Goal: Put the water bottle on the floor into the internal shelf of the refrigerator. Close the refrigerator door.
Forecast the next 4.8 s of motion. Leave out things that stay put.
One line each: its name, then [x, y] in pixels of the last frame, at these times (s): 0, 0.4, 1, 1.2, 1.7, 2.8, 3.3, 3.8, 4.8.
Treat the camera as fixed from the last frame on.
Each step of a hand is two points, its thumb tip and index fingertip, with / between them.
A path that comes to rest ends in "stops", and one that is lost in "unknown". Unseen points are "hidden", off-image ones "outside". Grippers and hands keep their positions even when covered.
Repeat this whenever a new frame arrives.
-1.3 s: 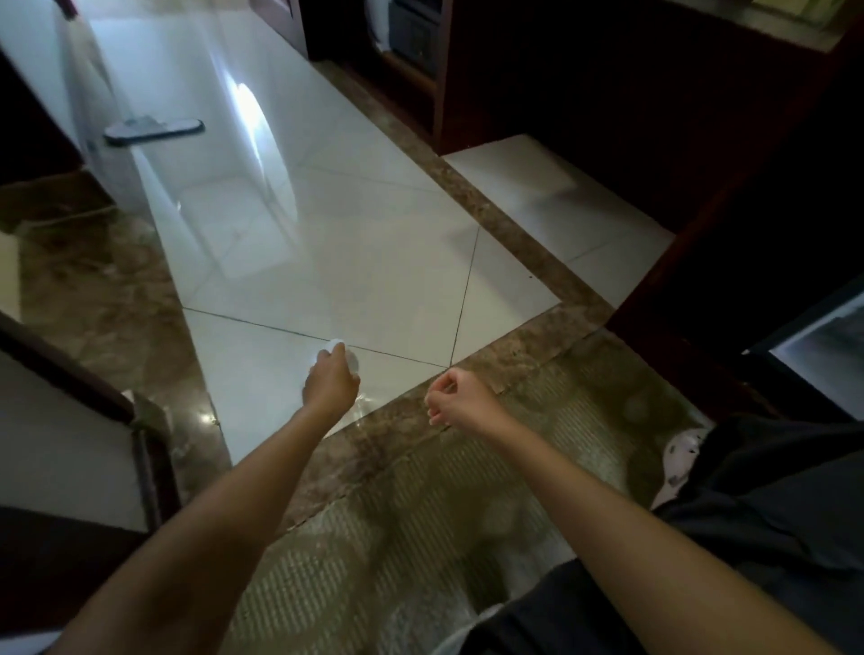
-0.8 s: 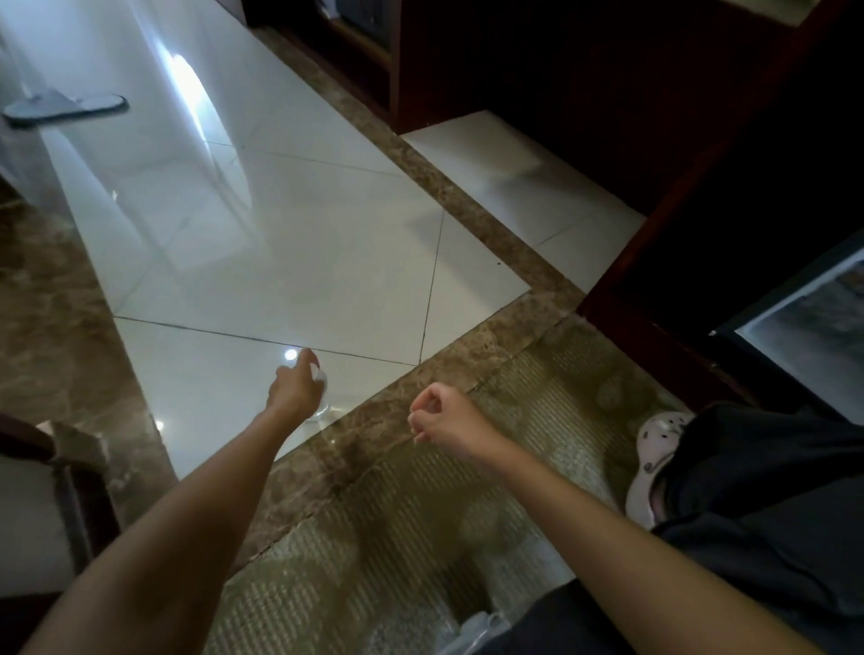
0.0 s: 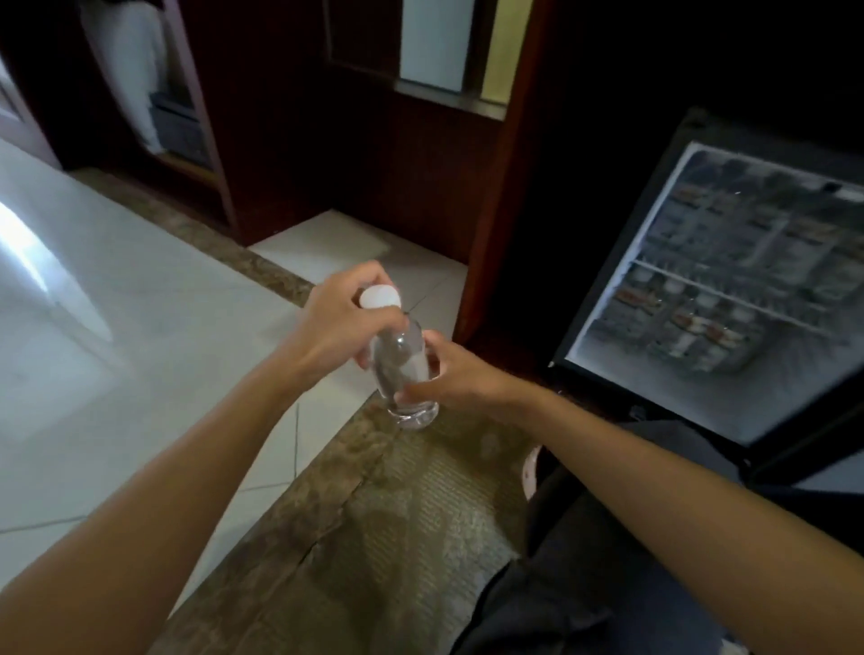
clear water bottle with white cap: [401, 362] [616, 312] [788, 347] [808, 350] [772, 353] [751, 353] [761, 352] [761, 352] hidden
left hand: [404, 319]/[396, 310] [661, 238]/[629, 228] [818, 292]/[797, 287] [830, 300]/[816, 302] [802, 344]/[783, 327] [711, 353]/[725, 347] [727, 358]/[733, 346] [733, 355]/[733, 346] outside
right hand: [394, 394]/[400, 338] [563, 326]/[591, 276] [718, 355]/[754, 337] [737, 356]/[786, 349] [726, 363]/[751, 346] [742, 360]/[752, 365] [749, 373]/[734, 382] [732, 379]/[732, 384] outside

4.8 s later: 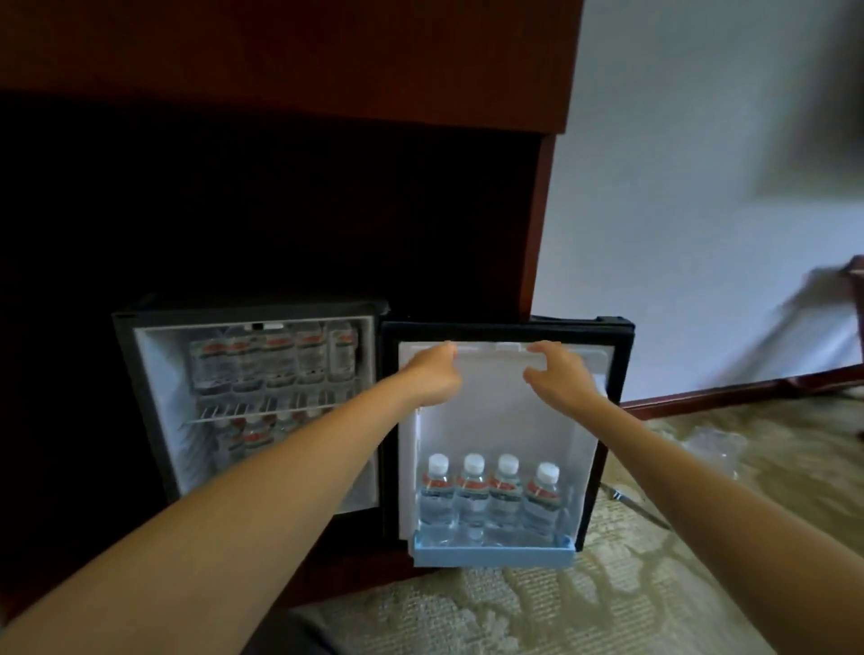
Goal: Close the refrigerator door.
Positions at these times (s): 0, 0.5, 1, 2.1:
mini refrigerator door: [502, 439] [497, 444] [493, 481] [299, 500]
left hand: [445, 371]/[453, 348] [498, 346]/[509, 318] [502, 364]/[515, 324] [158, 410]/[172, 427]
right hand: [527, 368]/[529, 341] [552, 335]/[559, 327] [584, 365]/[566, 366] [318, 421]/[274, 370]

